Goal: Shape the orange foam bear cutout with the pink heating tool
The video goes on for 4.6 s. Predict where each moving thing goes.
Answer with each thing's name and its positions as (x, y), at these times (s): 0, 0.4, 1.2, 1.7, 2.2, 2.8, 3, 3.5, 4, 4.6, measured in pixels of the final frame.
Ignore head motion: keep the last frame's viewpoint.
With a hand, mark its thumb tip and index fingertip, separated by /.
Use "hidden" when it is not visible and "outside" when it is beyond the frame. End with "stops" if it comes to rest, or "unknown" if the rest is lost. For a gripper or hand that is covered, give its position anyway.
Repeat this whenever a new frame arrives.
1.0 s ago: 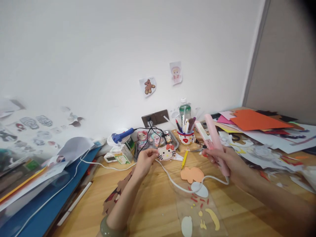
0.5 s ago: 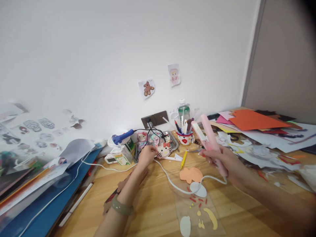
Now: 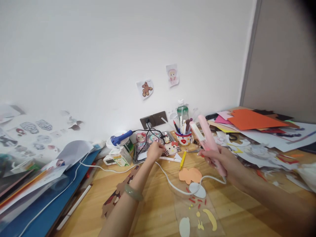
pink heating tool: (210, 144) (211, 143) (229, 124) (219, 125) (216, 129) (215, 131) (215, 130) (215, 129) (214, 131) (192, 147)
orange foam bear cutout: (191, 175) (191, 175) (191, 175) (191, 175) (191, 174) (187, 170) (191, 180) (190, 185) (190, 178) (169, 152)
right hand: (202, 151)/(204, 153) (202, 149)/(205, 152) (220, 127)/(218, 131) (215, 130)/(212, 132) (212, 132)/(211, 135) (211, 131)/(209, 136) (210, 131)/(210, 135) (211, 131)/(210, 134) (210, 133)/(210, 137) (196, 154)/(191, 151)

